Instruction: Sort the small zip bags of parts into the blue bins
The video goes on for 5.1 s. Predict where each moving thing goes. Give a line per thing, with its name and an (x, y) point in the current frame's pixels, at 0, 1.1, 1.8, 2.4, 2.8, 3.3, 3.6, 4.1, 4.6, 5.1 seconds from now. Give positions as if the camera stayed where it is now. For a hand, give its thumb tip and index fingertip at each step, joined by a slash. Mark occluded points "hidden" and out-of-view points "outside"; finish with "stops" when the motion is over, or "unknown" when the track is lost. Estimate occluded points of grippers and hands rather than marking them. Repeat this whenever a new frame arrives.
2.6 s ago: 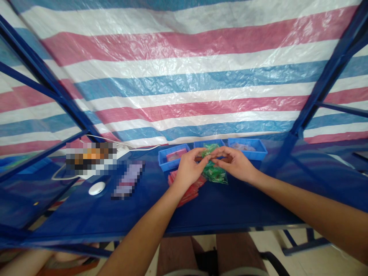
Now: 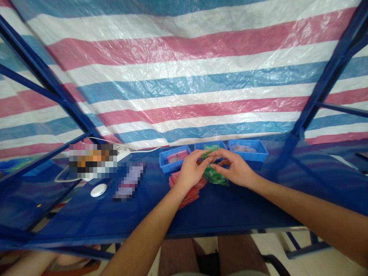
small green zip bag of parts: (209, 153) (214, 151) (211, 152) (220, 144) (212, 149) (212, 149) (212, 149) hidden hidden hidden
small green zip bag of parts: hidden hidden hidden hidden hidden (214, 167) (213, 168) (212, 157) (211, 152) (211, 153)
left hand: (213, 159)/(214, 153) (216, 161)/(215, 153) (213, 159)/(210, 150) (217, 167)/(217, 163) (224, 181)/(224, 170) (214, 172)/(219, 164) (212, 170)/(220, 166) (214, 160)/(211, 152) (213, 160)/(208, 151) (215, 161)/(209, 149)
right hand: (213, 166)/(210, 158) (217, 157)/(220, 154) (216, 160)/(216, 153) (228, 144)/(225, 143) (220, 153)/(216, 145) (220, 153)/(218, 153) (220, 155)/(217, 154) (216, 162)/(215, 156) stops

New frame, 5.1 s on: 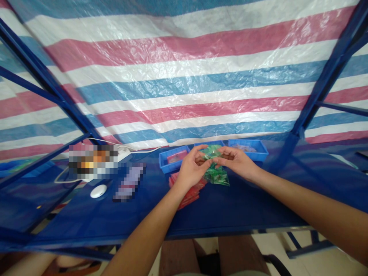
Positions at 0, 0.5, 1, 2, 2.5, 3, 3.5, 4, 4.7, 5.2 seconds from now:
left hand: (215, 161)/(209, 149) (212, 158)/(209, 150) (213, 160)/(209, 152) (212, 158)/(210, 151) (214, 161)/(211, 153) (214, 160)/(209, 150) (216, 162)/(214, 150) (209, 155)/(207, 150) (218, 164)/(217, 154) (209, 156)/(206, 150)
right hand: (216, 162)/(215, 156) (217, 154)/(221, 153) (215, 164)/(212, 159) (219, 152)/(220, 152) (213, 167)/(211, 160) (215, 162)/(215, 158) (218, 152)/(224, 151) (219, 151)/(220, 148) (218, 156)/(221, 153) (216, 158)/(216, 152)

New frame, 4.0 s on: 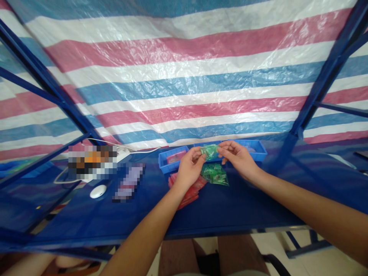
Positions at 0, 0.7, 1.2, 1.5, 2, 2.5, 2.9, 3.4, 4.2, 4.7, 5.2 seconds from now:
small green zip bag of parts: hidden hidden hidden hidden hidden hidden hidden (216, 162) (213, 152) stops
left hand: (208, 156)/(206, 151) (218, 164)/(217, 154) (208, 157)/(206, 151) (209, 156)/(203, 147) (222, 178)/(222, 165) (222, 183)/(226, 175) (221, 179)/(227, 176) (215, 163)/(218, 162) (210, 158)/(207, 151) (217, 163)/(216, 151) (213, 159)/(210, 156)
right hand: (219, 151)/(219, 148) (217, 156)/(221, 153) (215, 159)/(215, 152) (215, 160)/(216, 152) (223, 146)/(217, 140) (210, 158)/(204, 151) (211, 158)/(204, 151) (221, 153)/(215, 152) (216, 158)/(218, 154) (215, 164)/(213, 153) (216, 158)/(219, 153)

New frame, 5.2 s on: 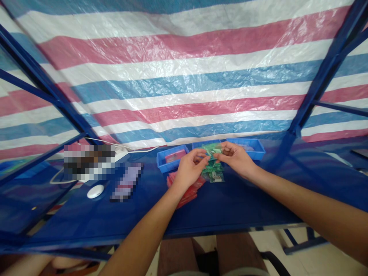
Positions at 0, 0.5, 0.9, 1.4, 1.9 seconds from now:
right hand: (214, 157)/(217, 152) (211, 167)/(207, 157) (213, 160)/(210, 153) (217, 153)/(221, 150) (214, 160)/(213, 154)

